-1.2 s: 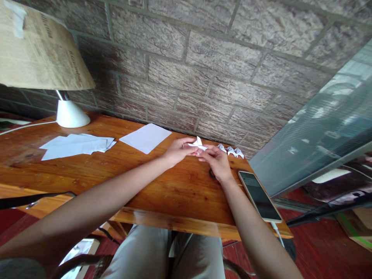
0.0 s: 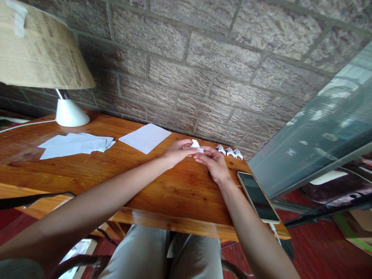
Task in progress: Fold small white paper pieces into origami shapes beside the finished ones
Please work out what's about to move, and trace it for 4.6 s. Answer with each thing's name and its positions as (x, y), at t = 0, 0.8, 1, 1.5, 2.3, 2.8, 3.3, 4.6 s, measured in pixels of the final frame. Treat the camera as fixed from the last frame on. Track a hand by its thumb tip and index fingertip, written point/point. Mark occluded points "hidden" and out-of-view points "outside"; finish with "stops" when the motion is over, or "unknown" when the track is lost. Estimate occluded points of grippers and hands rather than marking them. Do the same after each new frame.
small white origami piece: (196, 146) (199, 149) (200, 150) (199, 150) (200, 152) (198, 149) (200, 144) (198, 148)
right hand: (198, 153)/(197, 148) (204, 148)/(201, 149) (206, 146)/(203, 151) (207, 147)/(202, 151) (204, 150)/(200, 151) (202, 150)/(198, 148) (203, 151)/(201, 148) (199, 152)/(198, 150)

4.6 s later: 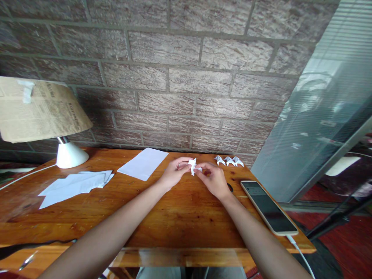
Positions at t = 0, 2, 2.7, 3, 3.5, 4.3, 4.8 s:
small white origami piece: (193, 166) (208, 159) stops
left hand: (195, 166)/(194, 160) (189, 162)/(189, 162) (192, 165)/(192, 167) (193, 166)/(192, 167) (182, 168)/(183, 165) (179, 169)/(180, 168) (177, 170)/(177, 167)
right hand: (195, 170)/(194, 168) (212, 159)/(212, 159) (206, 160)/(210, 160) (211, 160)/(213, 161) (210, 167)/(210, 167) (208, 165)/(209, 167) (198, 177)/(198, 178)

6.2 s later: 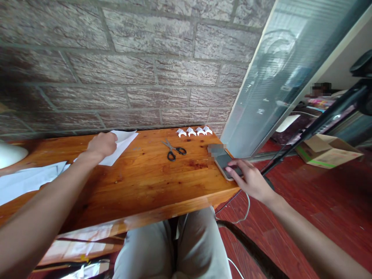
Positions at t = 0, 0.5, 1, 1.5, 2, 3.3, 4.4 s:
white paper sheet: (115, 145) (111, 147) (153, 132) (163, 144) (163, 147) (164, 145) (157, 154)
left hand: (116, 145)/(116, 141) (116, 144)/(112, 143) (140, 120)/(142, 118) (152, 139)/(155, 140) (149, 134)/(151, 134) (149, 132)/(146, 127) (146, 133)/(148, 129)
right hand: (228, 168)/(228, 164) (163, 149)/(165, 144) (182, 116)/(166, 125) (168, 137)/(168, 134) (169, 138)/(164, 133) (177, 124)/(175, 129) (162, 143)/(162, 141)

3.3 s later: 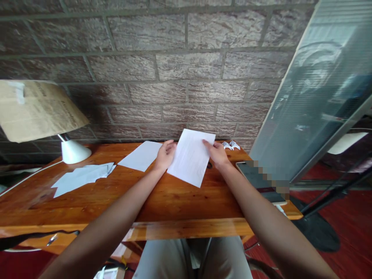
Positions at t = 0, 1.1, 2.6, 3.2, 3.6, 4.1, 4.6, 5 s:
white paper sheet: (191, 157) (186, 164) (187, 174) (183, 175) (182, 178) (181, 183) stops
left hand: (179, 144)/(175, 139) (176, 144)/(177, 141) (178, 140)/(181, 139) (180, 142)/(183, 140) (178, 140)/(182, 140) (180, 142)/(185, 143) (181, 142)/(185, 142) (182, 143)/(182, 144)
right hand: (204, 138)/(201, 143) (190, 154)/(189, 153) (183, 158)/(181, 160) (182, 164)/(181, 166) (180, 163)/(178, 165) (179, 160)/(177, 161) stops

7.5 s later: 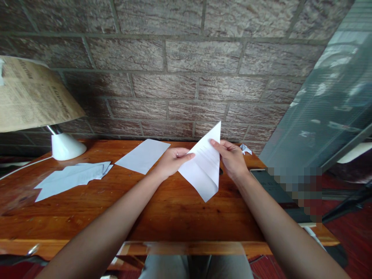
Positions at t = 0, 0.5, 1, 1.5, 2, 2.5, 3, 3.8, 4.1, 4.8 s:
white paper sheet: (203, 164) (196, 157) (194, 155) (192, 151) (188, 146) (202, 170) (197, 196) (198, 202) (197, 204) (196, 205)
left hand: (195, 154)/(196, 156) (190, 149)/(190, 147) (187, 147)/(186, 145) (184, 143)/(183, 142) (180, 141)/(179, 140) (195, 157)/(196, 157) (192, 151)/(193, 150) stops
right hand: (212, 141)/(210, 145) (205, 152)/(200, 155) (204, 160)/(199, 164) (204, 162)/(200, 165) (206, 159)/(203, 158) (208, 149)/(206, 150) (194, 167)/(192, 169) (194, 161)/(191, 163) stops

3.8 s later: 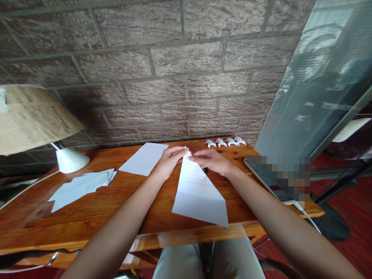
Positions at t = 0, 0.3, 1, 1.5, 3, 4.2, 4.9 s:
white paper sheet: (198, 195) (197, 196) (195, 197) (195, 198) (190, 199) (193, 180) (192, 177)
left hand: (189, 150)/(189, 149) (188, 151)/(187, 148) (188, 150)/(188, 148) (189, 151)/(188, 149) (189, 151)/(188, 149) (191, 157)/(193, 162) (191, 156)/(192, 160)
right hand: (189, 158)/(188, 161) (189, 159)/(187, 161) (189, 159)/(187, 161) (188, 160)/(187, 161) (187, 162)/(185, 162) (198, 148)/(197, 147) (195, 153)/(193, 153)

